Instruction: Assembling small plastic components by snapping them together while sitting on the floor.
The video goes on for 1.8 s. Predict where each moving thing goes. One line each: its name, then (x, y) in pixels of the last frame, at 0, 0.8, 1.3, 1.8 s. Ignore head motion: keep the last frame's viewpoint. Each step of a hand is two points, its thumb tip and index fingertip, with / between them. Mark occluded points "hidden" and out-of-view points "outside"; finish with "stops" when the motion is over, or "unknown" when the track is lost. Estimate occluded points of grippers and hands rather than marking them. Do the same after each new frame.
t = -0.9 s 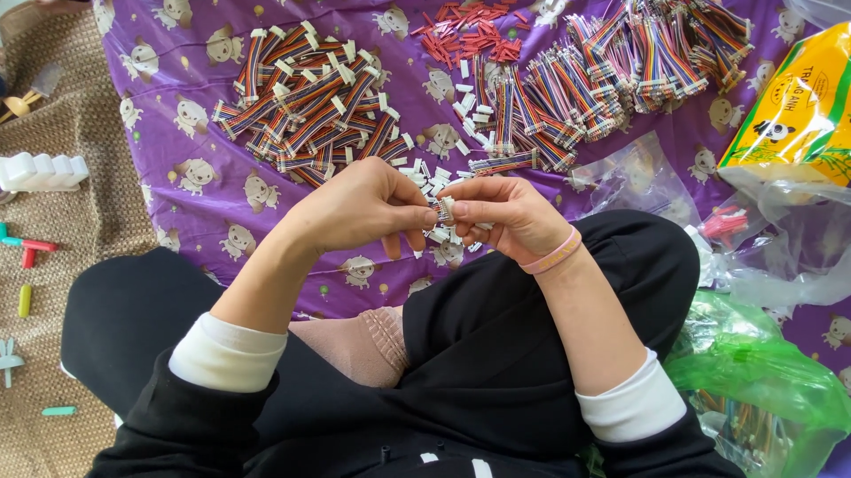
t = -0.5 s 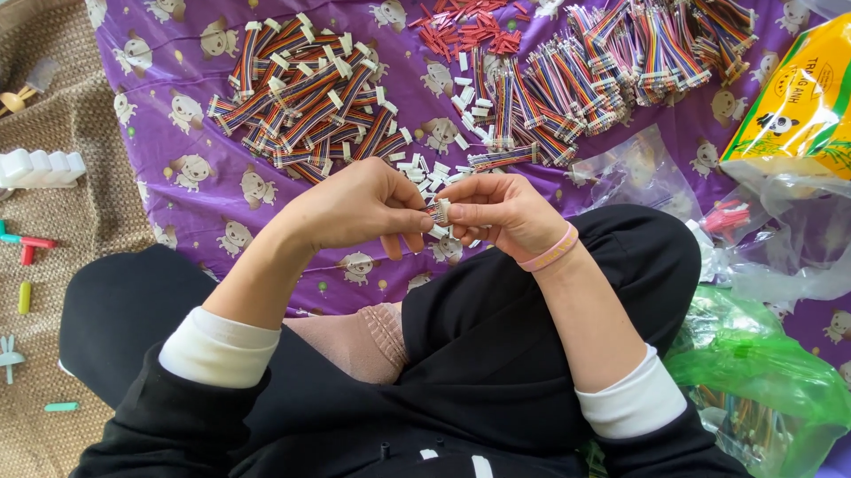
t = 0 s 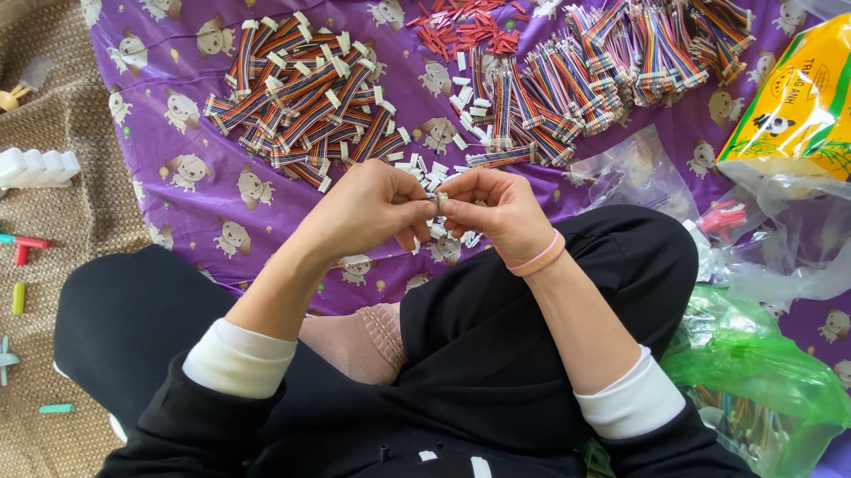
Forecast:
left hand: (425, 213)/(429, 227) (423, 190)/(427, 206) (412, 202)/(416, 222) (412, 199)/(415, 215)

